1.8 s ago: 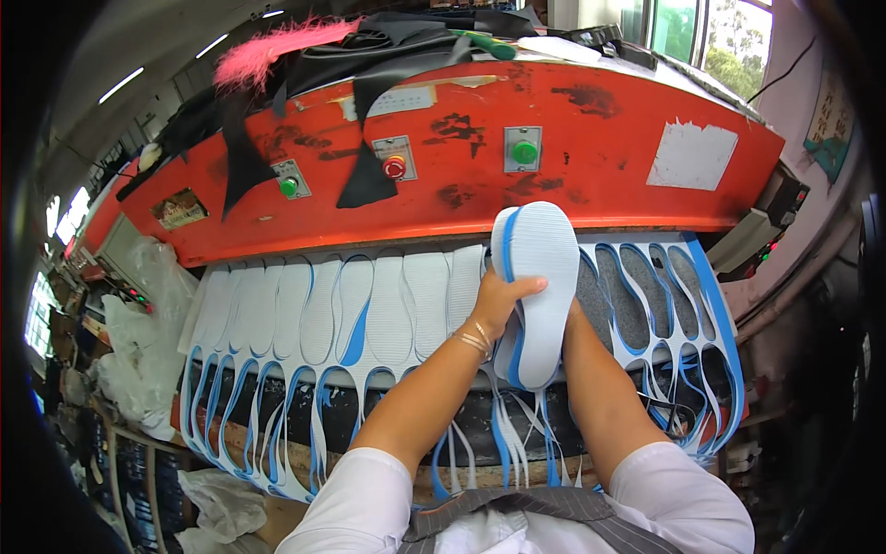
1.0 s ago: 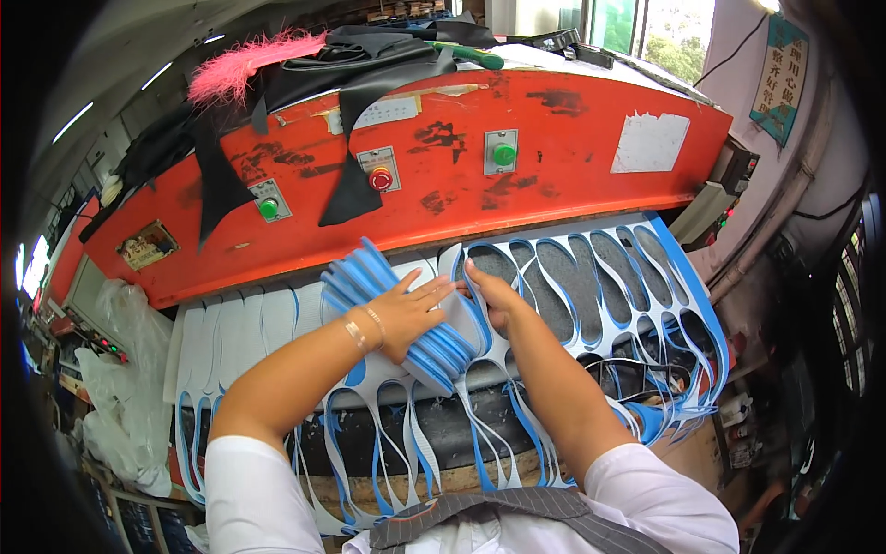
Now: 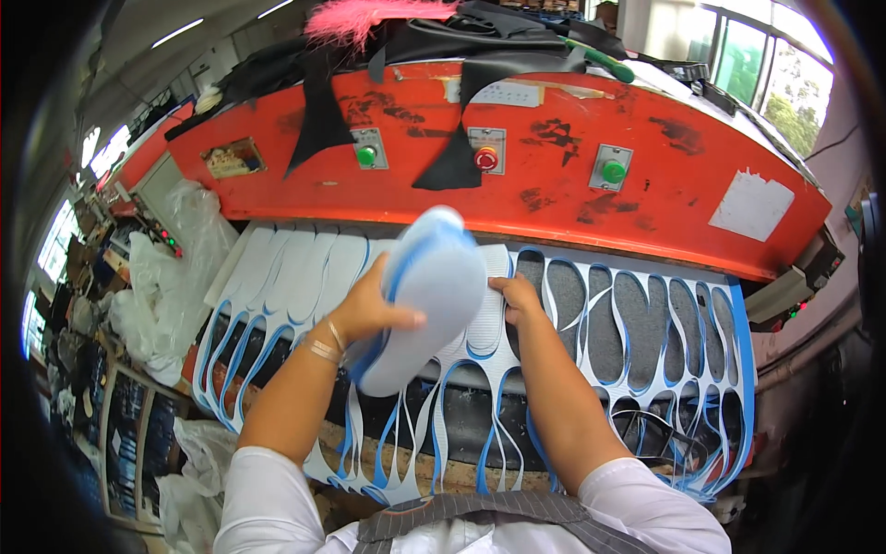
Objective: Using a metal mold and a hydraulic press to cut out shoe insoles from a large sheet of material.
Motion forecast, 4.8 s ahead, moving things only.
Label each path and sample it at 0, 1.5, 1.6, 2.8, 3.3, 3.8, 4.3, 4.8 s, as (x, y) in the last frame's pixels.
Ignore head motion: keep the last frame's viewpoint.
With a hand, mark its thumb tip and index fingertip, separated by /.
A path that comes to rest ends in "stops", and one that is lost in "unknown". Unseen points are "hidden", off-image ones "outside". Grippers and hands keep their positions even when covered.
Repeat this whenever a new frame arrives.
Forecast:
stack of white and blue insoles: (418, 301) outside outside hidden hidden hidden hidden outside
white and blue sheet with insole cutouts: (478, 363) (371, 373) (423, 358) stops
left hand: (425, 320)/(419, 270) outside outside outside outside outside outside outside
right hand: (489, 277)/(492, 277) (271, 389)/(271, 378) (248, 440)/(249, 429) outside outside outside outside outside

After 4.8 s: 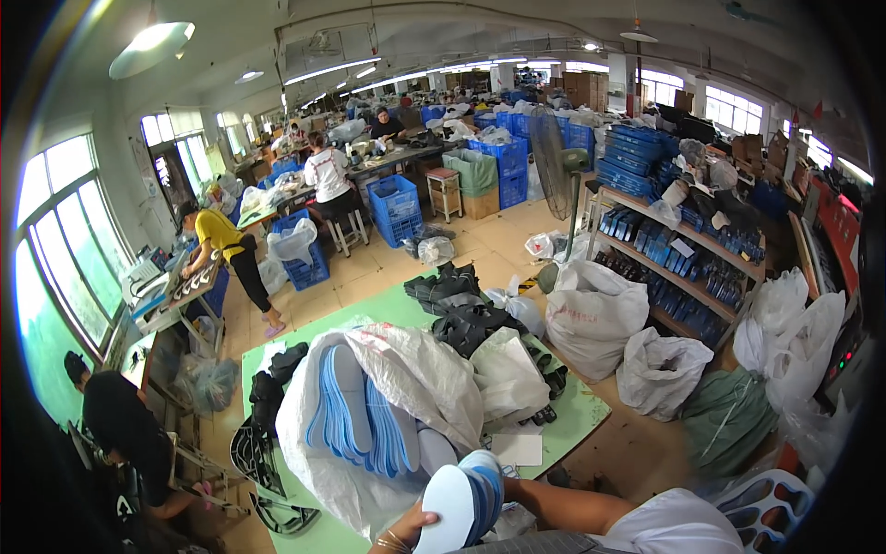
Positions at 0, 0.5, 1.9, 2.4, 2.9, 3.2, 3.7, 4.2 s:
stack of white and blue insoles: (460, 506) (484, 515) (391, 371) hidden hidden hidden hidden hidden
left hand: (443, 514)/(454, 502) (465, 518)/(470, 488) (403, 369)/(381, 358) (464, 332)/(451, 314) (623, 342)/(619, 325) (782, 462)/(788, 454) unknown
right hand: (467, 490)/(459, 490) (473, 461)/(470, 469) (449, 355)/(445, 349) (662, 505)/(667, 497) unknown

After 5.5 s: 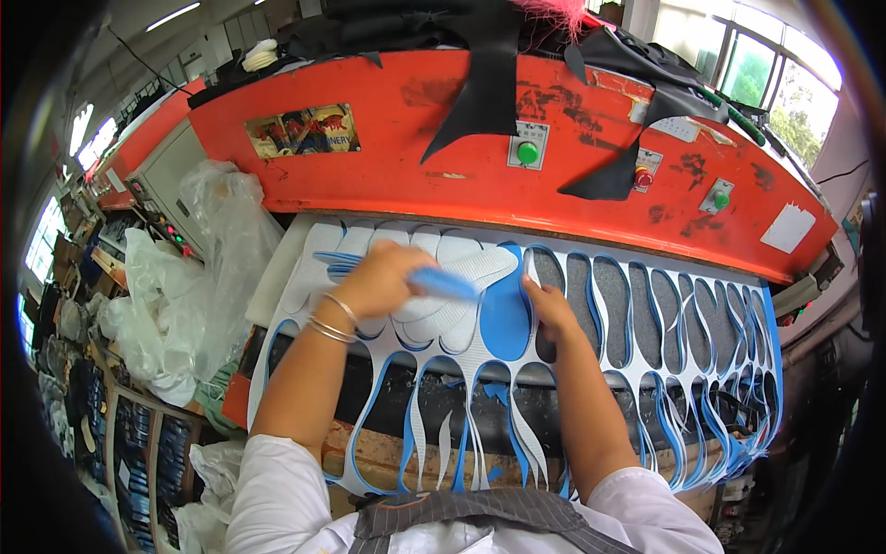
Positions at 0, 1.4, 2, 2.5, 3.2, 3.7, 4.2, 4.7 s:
stack of white and blue insoles: (397, 274) (305, 306) (331, 317) (507, 269) (365, 329) (413, 288) (411, 301) (354, 350)
left hand: (422, 292)/(432, 275) (308, 318)/(310, 297) (320, 328)/(325, 289) (503, 261)/(487, 237) (355, 359)/(353, 320) (402, 332)/(414, 318) (387, 329)/(392, 314) (365, 394)/(362, 350)
right hand: (525, 275)/(526, 291) (390, 289)/(407, 261) (462, 271)/(478, 284) (503, 273)/(488, 274) (506, 266)/(510, 275) (484, 275)/(476, 274) (474, 259)/(467, 260) (342, 237)/(345, 236)

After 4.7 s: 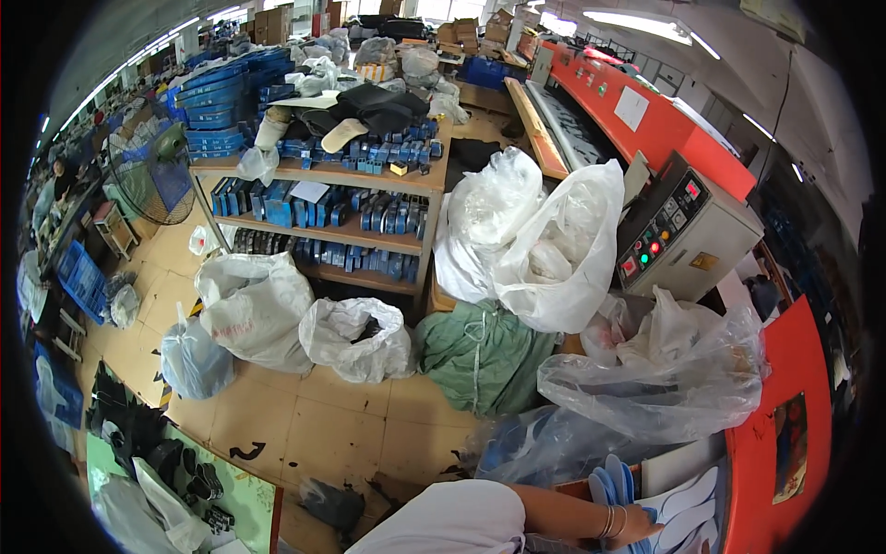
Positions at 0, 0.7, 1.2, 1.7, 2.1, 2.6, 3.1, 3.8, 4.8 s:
stack of white and blue insoles: (620, 501) (713, 528) (749, 475) (668, 459) (687, 485) (699, 429) (703, 473) (704, 460) (405, 537)
white and blue sheet with insole cutouts: (678, 519) (678, 519) (678, 519) (678, 519) (678, 519) (678, 519) (678, 519) (678, 519) outside
left hand: (610, 546)/(646, 528) (718, 537)/(728, 527) (746, 493)/(770, 416) (648, 487)/(670, 489) (666, 486)/(676, 502) (667, 447)/(705, 411) (716, 469)/(717, 467) (712, 454)/(714, 436) (413, 541)/(409, 507)
right hand: (718, 469)/(714, 464) outside/(694, 547) (668, 548)/(669, 544) (689, 503)/(682, 500) (688, 506)/(681, 503) (685, 476)/(684, 492) (701, 475)/(696, 479) (697, 499)/(695, 491) (700, 489)/(697, 481)

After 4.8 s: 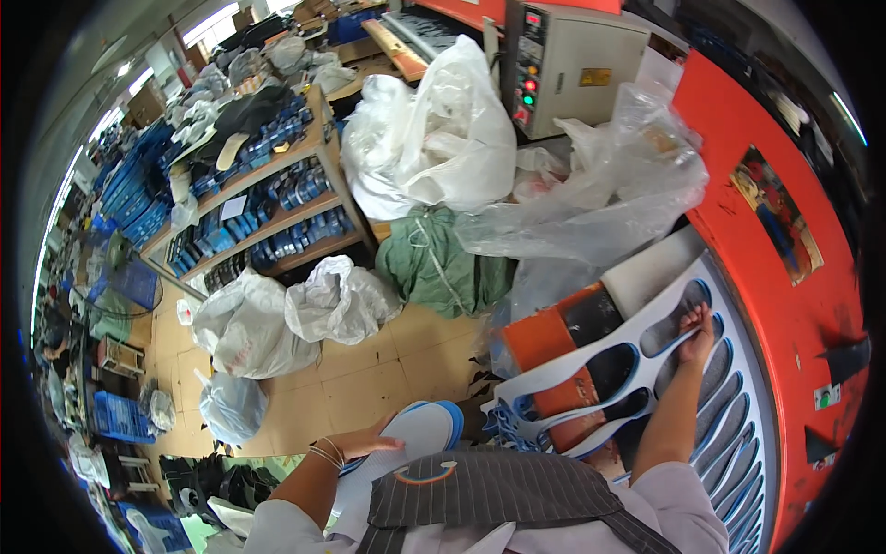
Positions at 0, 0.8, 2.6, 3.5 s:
stack of white and blue insoles: (404, 446) (321, 408) (386, 102) (355, 140)
white and blue sheet with insole cutouts: (651, 409) (682, 377) stops
large clear plastic bag: (595, 208) (595, 221) (572, 150) (572, 150)
crumpled grey-white sack: hidden hidden (461, 91) (460, 120)
left hand: (403, 444)/(404, 417) (309, 414)/(323, 398) (393, 102)/(382, 85) (359, 138)/(344, 125)
right hand: (709, 309)/(702, 301) (623, 198)/(647, 184) (373, 132)/(364, 131) (467, 131)/(488, 137)

